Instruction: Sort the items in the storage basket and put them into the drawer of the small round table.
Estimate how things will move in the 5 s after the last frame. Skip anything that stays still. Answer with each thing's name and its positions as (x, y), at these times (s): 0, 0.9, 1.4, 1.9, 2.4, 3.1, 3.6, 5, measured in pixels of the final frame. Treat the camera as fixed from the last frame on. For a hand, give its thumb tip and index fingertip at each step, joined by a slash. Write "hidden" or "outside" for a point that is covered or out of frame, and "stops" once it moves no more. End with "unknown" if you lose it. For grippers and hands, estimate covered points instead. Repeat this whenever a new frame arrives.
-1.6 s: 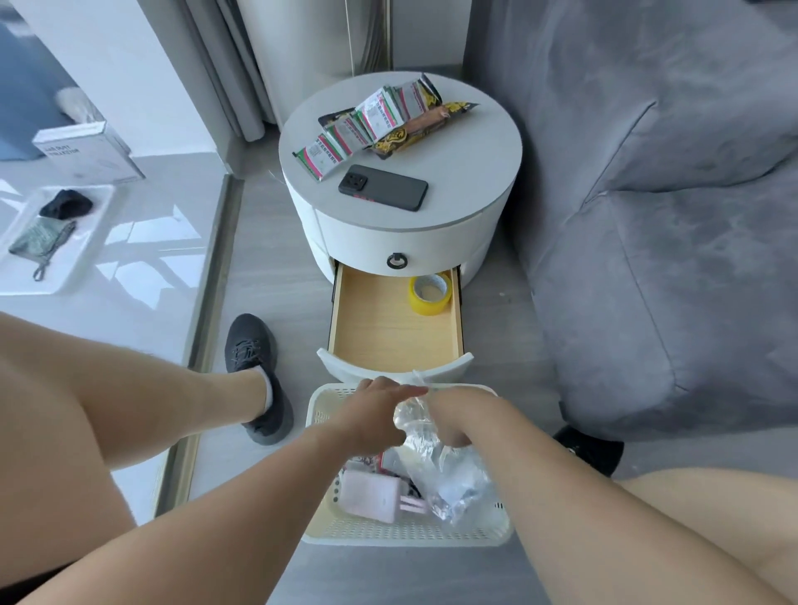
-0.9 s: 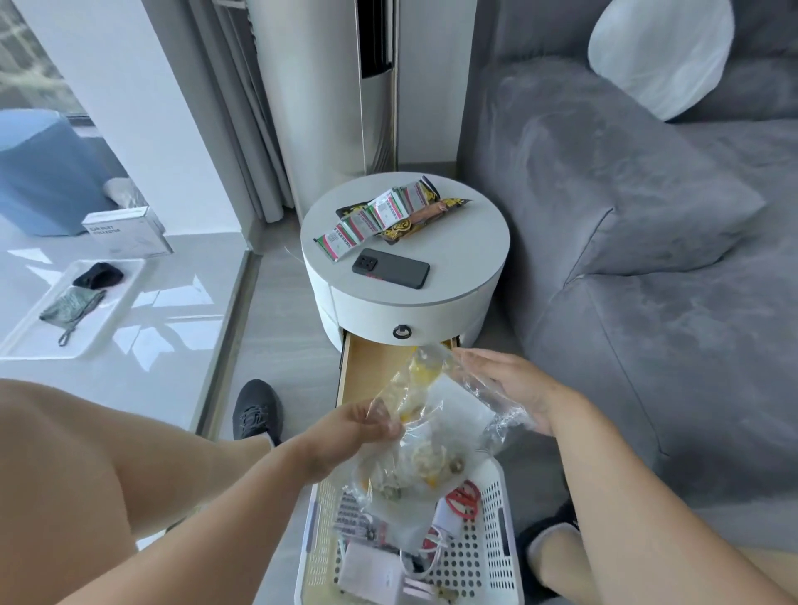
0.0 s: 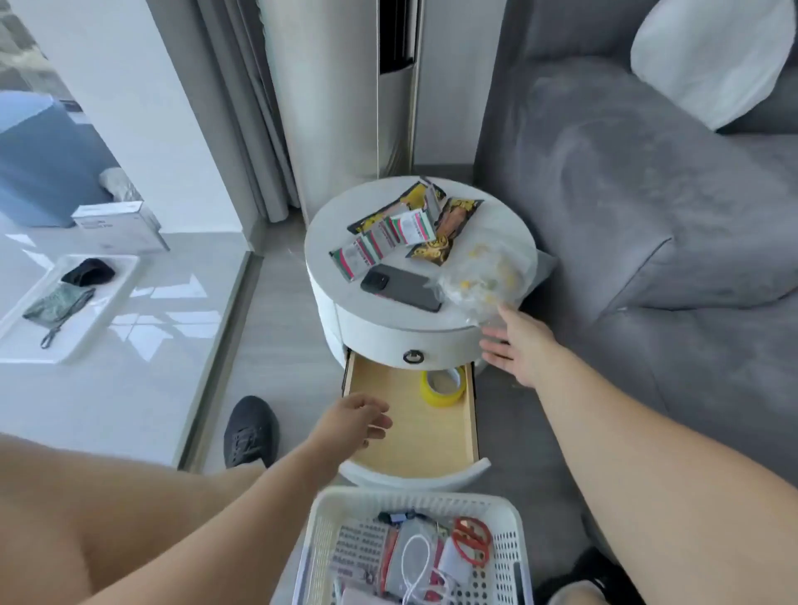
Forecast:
pink power bank: (364, 597) outside outside (398, 422) (392, 435) (377, 425) stops
white charger with cable: (446, 564) (446, 564) (446, 564) (446, 564) (446, 564) (446, 564) (437, 585) (440, 196)
left hand: (373, 412)/(385, 411) outside (360, 534)/(366, 545) (379, 420)/(378, 406) (368, 427)/(375, 413) (379, 439)/(370, 433) (389, 442)/(403, 441) (414, 192)/(401, 234)
right hand: (497, 303)/(495, 312) outside (377, 602)/outside (438, 417)/(438, 426) (428, 437)/(423, 433) (435, 469)/(436, 474) outside (469, 208)/(482, 185)

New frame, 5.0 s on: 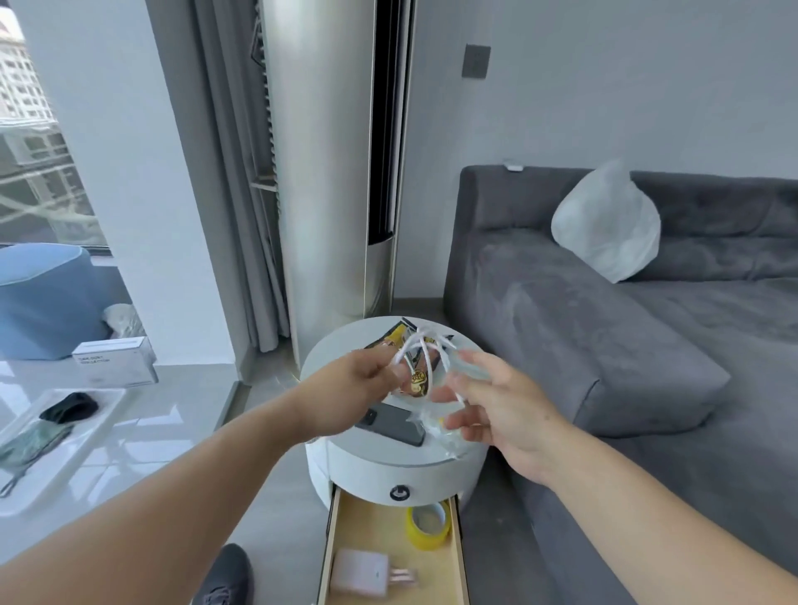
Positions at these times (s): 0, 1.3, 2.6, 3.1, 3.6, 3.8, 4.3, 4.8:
white charger with cable: (424, 362) (338, 447) (315, 453) (370, 444) (306, 427) (307, 465) (340, 431) (435, 482)
left hand: (407, 365)/(397, 391) (380, 399)/(360, 428) (398, 396)/(390, 410) (399, 429)/(392, 444) (300, 346)/(301, 348) (390, 384)/(380, 414) (340, 326)/(342, 339) (408, 383)/(435, 401)
right hand: (445, 374)/(453, 352) (424, 442)/(437, 435) (452, 447)/(438, 450) (431, 414)/(420, 434) (504, 547)/(513, 552) (424, 452)/(429, 410) (463, 399)/(463, 427) (448, 384)/(449, 414)

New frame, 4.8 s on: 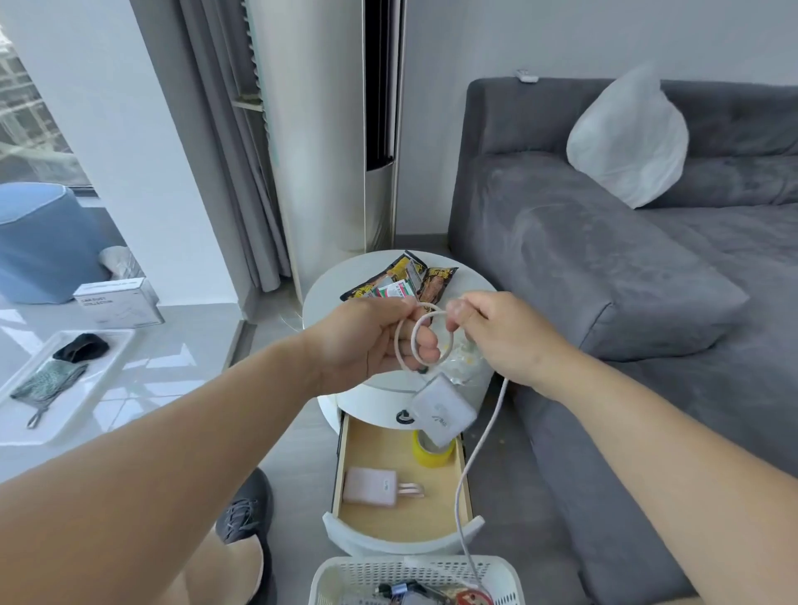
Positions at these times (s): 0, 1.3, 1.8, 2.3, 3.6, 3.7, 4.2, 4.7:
white charger with cable: (439, 402) (382, 395) (368, 384) (395, 400) (379, 362) (383, 363) (404, 396) (411, 403)
left hand: (411, 302)/(439, 320) (409, 307)/(420, 339) (377, 286)/(382, 297) (410, 310)/(420, 349) (397, 293)/(403, 322) (397, 289)/(405, 316) (400, 293)/(413, 319) (387, 296)/(401, 311)
right hand: (453, 301)/(454, 332) (421, 322)/(424, 338) (472, 321)/(469, 342) (415, 329)/(426, 356) (402, 365)/(412, 364) (409, 365)/(410, 370) (390, 363)/(389, 366) (400, 381)/(409, 363)

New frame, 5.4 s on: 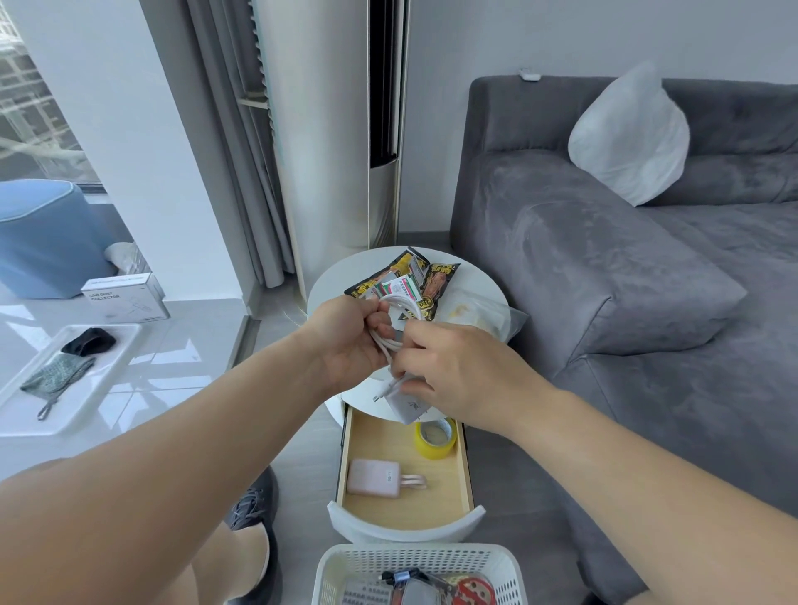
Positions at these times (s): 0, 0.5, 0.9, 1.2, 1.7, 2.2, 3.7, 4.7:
white charger with cable: (401, 387) (397, 385) (393, 377) (399, 393) (429, 300) (405, 379) (438, 482) (448, 489)
left hand: (376, 309)/(384, 309) (371, 302)/(382, 303) (404, 284)/(417, 294) (420, 287)/(431, 297) (420, 295)/(437, 328) (401, 299)/(411, 324) (430, 455)/(434, 449) (451, 493)/(425, 488)
right hand: (404, 385)/(406, 376) (395, 359)/(391, 362) (386, 354)/(400, 362) (394, 333)/(407, 357) (426, 326)/(429, 311) (414, 327)/(406, 345) (443, 434)/(443, 442) (455, 456)/(456, 462)

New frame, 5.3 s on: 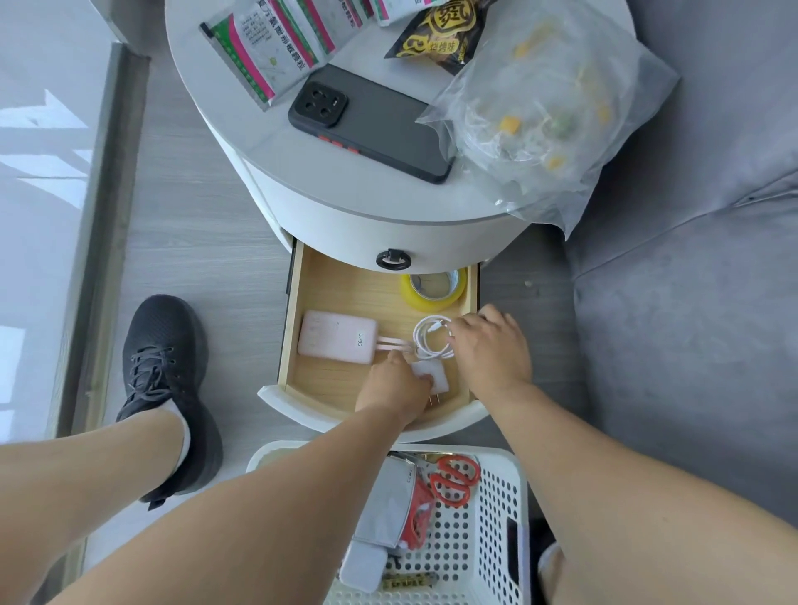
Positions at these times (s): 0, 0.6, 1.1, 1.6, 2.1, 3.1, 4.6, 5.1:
white charger with cable: (430, 362) (433, 340) (437, 343) (435, 365) stops
red-handled scissors: (451, 479) (451, 479) (451, 479) (451, 479) (451, 479) (451, 479) (435, 466) hidden
small white square case: (363, 566) (363, 566) (363, 566) (363, 566) (363, 566) (363, 566) (327, 344) hidden
red face mask in clear wrapper: (397, 505) (397, 505) (397, 505) (397, 505) (397, 505) (406, 518) (424, 549) (424, 549)
left hand: (424, 373)/(403, 366) (414, 377)/(418, 348) (411, 379)/(425, 339) (353, 372)/(361, 345) (332, 395)/(379, 345) (395, 521)/(410, 531) (319, 361)/(315, 348) (316, 390)/(326, 377)
right hand: (465, 342)/(460, 340) (454, 346)/(446, 338) (459, 358)/(453, 362) (474, 393)/(472, 378) (477, 397)/(466, 395) (371, 548)/(404, 481) (465, 497)/(451, 445) (472, 479)/(456, 443)

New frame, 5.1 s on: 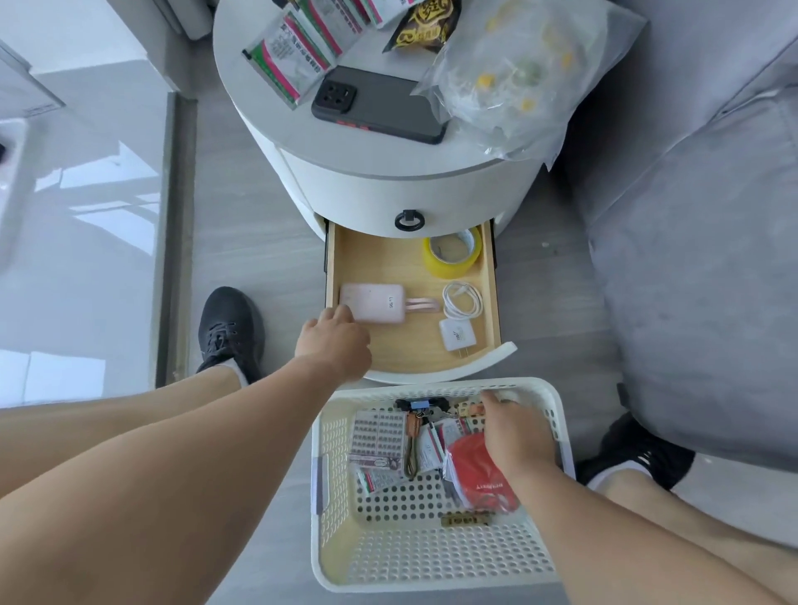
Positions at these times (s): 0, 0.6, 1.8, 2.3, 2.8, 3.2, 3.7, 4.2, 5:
red-handled scissors: hidden hidden (436, 332) (407, 338) (411, 342) stops
red face mask in clear wrapper: (479, 473) (479, 473) (479, 473) (479, 473) (479, 473) (479, 473) (479, 473) (465, 488) (457, 486)
keychain with brown strap: (413, 443) (413, 443) (413, 443) (413, 443) (413, 443) (413, 443) (413, 443) (429, 422) (440, 443)
left hand: (357, 347)/(365, 339) (380, 348)/(358, 345) (350, 334)/(356, 338) (367, 334)/(370, 317) (366, 340)/(373, 320) (364, 338)/(370, 322) (401, 446)/(402, 453) (417, 450)/(419, 442) (421, 472)/(421, 430)
right hand: (506, 421)/(489, 392) (509, 450)/(503, 453) (440, 309)/(435, 315) (413, 323)/(427, 328) (443, 345)/(437, 349) (433, 344)/(432, 352) (496, 484)/(502, 503) (470, 438)/(462, 455) (485, 491)/(461, 442)

